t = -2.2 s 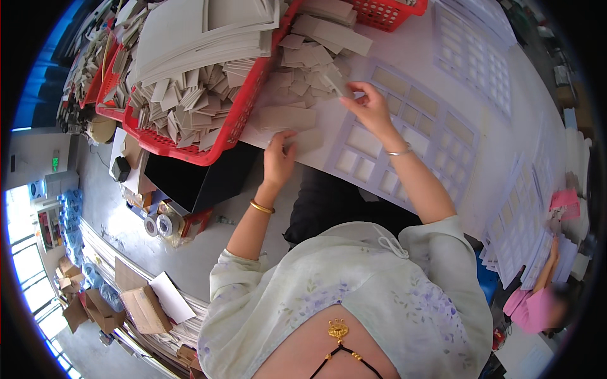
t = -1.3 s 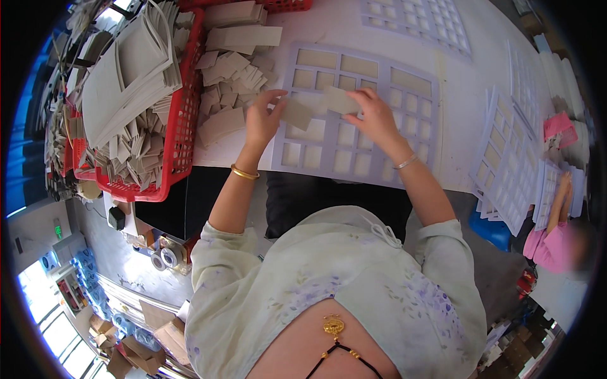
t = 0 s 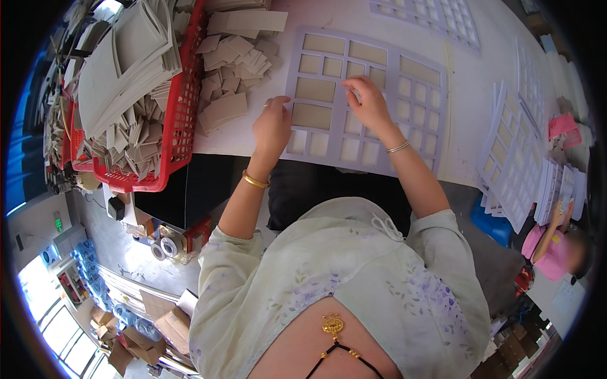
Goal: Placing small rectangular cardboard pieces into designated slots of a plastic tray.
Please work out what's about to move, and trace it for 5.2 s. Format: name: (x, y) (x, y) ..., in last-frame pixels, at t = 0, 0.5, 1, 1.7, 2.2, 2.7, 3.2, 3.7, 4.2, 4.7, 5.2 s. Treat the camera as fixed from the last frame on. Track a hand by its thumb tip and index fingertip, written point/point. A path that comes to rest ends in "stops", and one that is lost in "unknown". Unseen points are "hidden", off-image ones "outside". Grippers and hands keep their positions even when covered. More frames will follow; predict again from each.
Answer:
lavender plastic slotted tray: (365, 102) (365, 102) (365, 102) (365, 102) (365, 102) (365, 102) (365, 102) (365, 102) (365, 102) (362, 102) (434, 104)
rectangular grey cardboard piece: (311, 116) (311, 116) (311, 116) (311, 116) (311, 116) (311, 116) (311, 116) (311, 116) (311, 116) (311, 116) (397, 140)
rectangular grey cardboard piece: (315, 89) (315, 89) (315, 89) (315, 89) (315, 89) (315, 89) (315, 89) (315, 89) (315, 89) (315, 89) (381, 105)
small grey cardboard piece: hidden hidden hidden (230, 68) (281, 143) (295, 141) (298, 142) (298, 137) (297, 139) (297, 139) (396, 173)
small grey cardboard piece: hidden hidden (274, 51) (305, 59) (337, 125) (317, 141) (319, 144) (317, 145) (317, 144) (317, 144) (417, 174)
left hand: (288, 113)/(289, 105) (295, 129)/(303, 120) (248, 59)/(241, 50) (242, 60)/(237, 57) (280, 143)/(279, 131) (292, 133)/(296, 129) (290, 147)/(298, 138) (296, 162)/(300, 152) (297, 161)/(299, 147) (288, 135)/(278, 130) (316, 153)/(317, 149)
right hand: (348, 93)/(343, 85) (325, 104)/(319, 101) (281, 70)/(286, 57) (316, 67)/(317, 57) (346, 124)/(347, 120) (327, 139)/(323, 134) (330, 139)/(323, 137) (326, 143)/(326, 137) (341, 150)/(338, 139) (443, 164)/(445, 156) (515, 167)/(508, 152)

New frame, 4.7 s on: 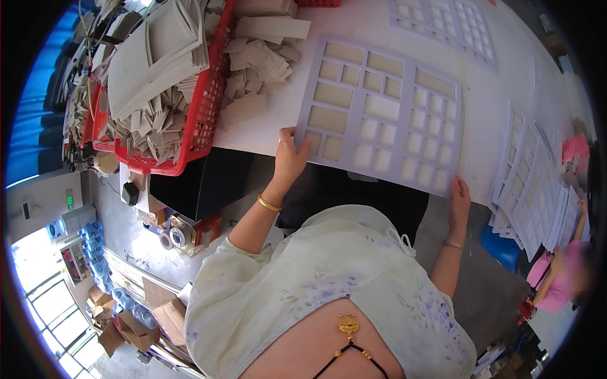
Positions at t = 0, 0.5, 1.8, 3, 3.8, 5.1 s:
lavender plastic slotted tray: (379, 114) (449, 120) (535, 185) stops
lavender plastic slotted tray: (444, 26) (444, 26) (440, 12) (372, 109) (383, 107) (383, 107)
rectangular grey cardboard piece: (327, 119) (409, 150) hidden hidden hidden hidden
rectangular grey cardboard piece: (333, 94) (398, 117) hidden hidden hidden hidden
small grey cardboard piece: (314, 143) (404, 181) hidden hidden hidden hidden
small grey cardboard piece: (333, 149) (424, 183) hidden hidden hidden hidden
long grey cardboard strip: hidden hidden (275, 29) (275, 29) (345, 37) (439, 77)
rectangular grey cardboard piece: hidden hidden hidden hidden (249, 107) (314, 133)
left hand: (306, 139)/(297, 133) (332, 158)/(333, 156) (383, 40)/(370, 21) (269, 132)/(261, 119) (253, 126)/(241, 105) (309, 154)/(303, 128)
right hand: (455, 180)/(458, 173) (526, 186)/(519, 172) (482, 70)/(490, 76) (428, 90)/(433, 72) (365, 61)/(370, 39) (453, 94)/(445, 86)

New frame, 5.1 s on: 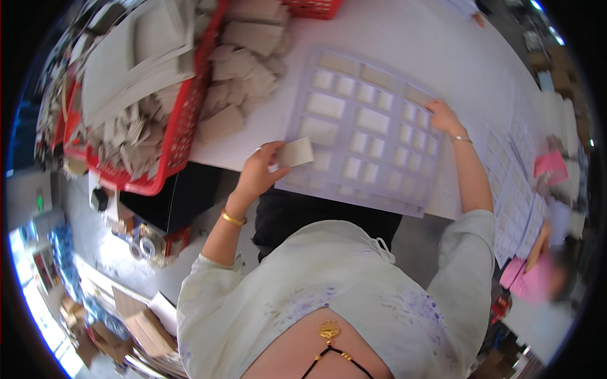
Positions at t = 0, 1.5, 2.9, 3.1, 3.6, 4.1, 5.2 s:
rectangular grey cardboard piece: (296, 153) (233, 157) (233, 157) (233, 157) (234, 157) (237, 142) (244, 142)
rectangular grey cardboard piece: hidden (346, 79) (318, 106) (315, 106) (319, 102) stops
left hand: (287, 171)/(281, 145) (297, 137)/(305, 115) (314, 152)/(320, 141) (316, 152)/(320, 142) (238, 172)/(237, 163) (248, 158)/(244, 148) (155, 163)/(153, 156)
right hand: (430, 113)/(423, 105) (358, 81)/(358, 71) (338, 110)/(333, 108) (338, 116)/(329, 113) (335, 109)/(329, 106) (184, 115)/(185, 111) (156, 103)/(147, 91)

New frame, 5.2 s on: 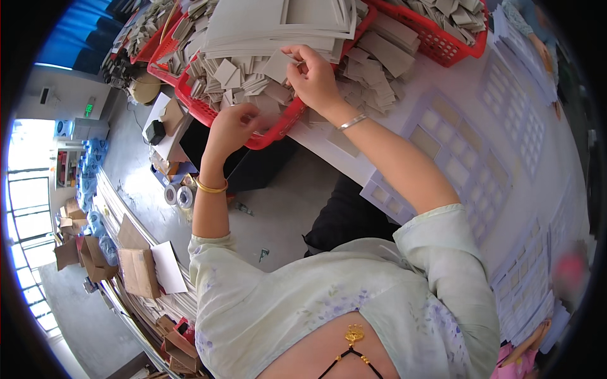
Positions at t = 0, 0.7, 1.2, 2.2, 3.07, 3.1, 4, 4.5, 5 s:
small square cardboard piece: (278, 66) (460, 167) (476, 153) (439, 130) (436, 129) (438, 131) (444, 132) stops
small square cardboard piece: (261, 119) (276, 76) (427, 118) stops
small square cardboard piece: hidden hidden hidden hidden hidden hidden hidden (359, 93) (478, 149)
small square cardboard piece: hidden hidden hidden hidden hidden hidden hidden (272, 109) (256, 106)
left hand: (257, 121)/(256, 114) (268, 77)/(264, 73) (421, 110)/(426, 110) (416, 114)/(429, 115) (253, 134)/(260, 133) (245, 127)/(250, 126) (258, 117)/(258, 104) (270, 121)/(269, 101) (240, 101)/(240, 96)
right hand: (291, 68)/(287, 53) (463, 172)/(468, 163) (482, 159)/(486, 150) (443, 131)/(443, 126) (442, 138)/(434, 134) (445, 140)/(437, 134) (275, 116)/(275, 111) (372, 87)/(373, 85) (483, 151)/(484, 146)

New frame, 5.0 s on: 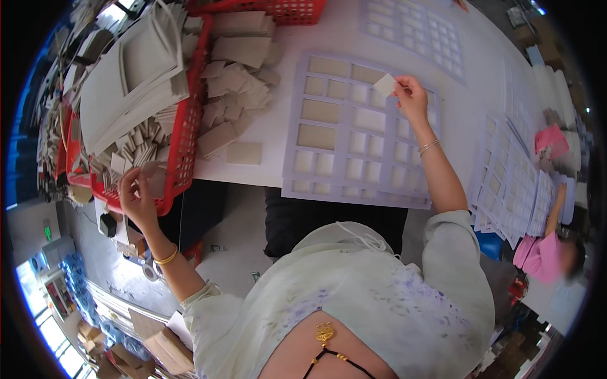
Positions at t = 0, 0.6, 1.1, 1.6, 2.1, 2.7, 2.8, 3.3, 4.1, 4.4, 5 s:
small square cardboard piece: (385, 85) (380, 100) (390, 103) (390, 104) (377, 97) stops
small square cardboard piece: (152, 172) (250, 107) (354, 92) (357, 96) stops
small grey cardboard piece: hidden hidden hidden hidden hidden hidden hidden hidden (264, 111) (303, 162) (302, 160)
small grey cardboard piece: hidden hidden hidden hidden hidden hidden hidden (274, 77) (323, 94) (332, 160) (323, 162)
left hand: (140, 174)/(138, 170) (228, 113)/(225, 104) (348, 84)/(350, 81) (350, 87)/(354, 87) (325, 105)/(337, 101) (233, 116)/(232, 111) (234, 104)/(233, 98) (244, 90)/(236, 81) (253, 117)/(250, 112) (294, 158)/(294, 153) (300, 150)/(301, 146)
right hand: (395, 83)/(393, 78) (379, 98)/(380, 93) (377, 105)/(377, 107) (378, 105)/(378, 107) (382, 102)/(381, 105) (285, 93)/(288, 90) (268, 89)/(271, 85) (279, 85)/(278, 77) (329, 97)/(328, 91) (345, 153)/(344, 146) (329, 159)/(327, 153)

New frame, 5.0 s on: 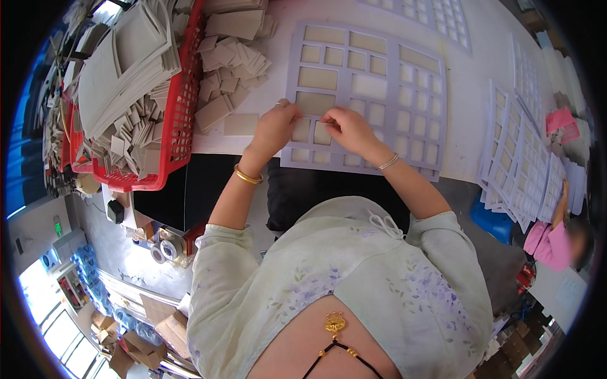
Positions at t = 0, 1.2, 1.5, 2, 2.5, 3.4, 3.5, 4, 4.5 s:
lavender plastic slotted tray: (365, 93) (365, 93) (365, 93) (373, 102) (438, 99) (527, 156) stops
long grey cardboard strip: (420, 59) (420, 59) (420, 59) (420, 56) (465, 34) hidden hidden hidden hidden
rectangular grey cardboard piece: (316, 102) (316, 102) (316, 102) (313, 97) (392, 111) hidden hidden hidden hidden
rectangular grey cardboard piece: (318, 78) (318, 78) (318, 78) (320, 73) (393, 80) hidden hidden hidden hidden
small square cardboard piece: (334, 56) (334, 56) (334, 56) (335, 52) (395, 52) hidden hidden hidden hidden
small square cardboard piece: (311, 53) (311, 53) (311, 53) (314, 50) (378, 56) hidden hidden hidden hidden
small square cardboard piece: (377, 65) (377, 65) (377, 65) (380, 60) (433, 51) hidden hidden hidden hidden
small square cardboard piece: (357, 61) (357, 61) (357, 61) (359, 57) (415, 51) hidden hidden hidden hidden
small grey cardboard piece: (301, 130) (299, 127) (297, 129) (289, 124) (384, 145) hidden hidden hidden hidden
small grey cardboard piece: (322, 132) (320, 130) (319, 132) (313, 126) (401, 142) hidden hidden hidden hidden
left hand: (297, 119)/(298, 116) (285, 139)/(298, 128) (284, 146)/(269, 123) (270, 130)/(270, 123) (288, 163)/(291, 148) (189, 377)/(208, 376) outside outside (268, 268)/(274, 263)
right hand: (327, 128)/(325, 122) (336, 144)/(331, 135) (435, 147)/(446, 136) (455, 154)/(447, 150) (501, 153)/(499, 142) (527, 329)/(523, 325) (495, 368)/(484, 369) outside (442, 235)/(428, 212)

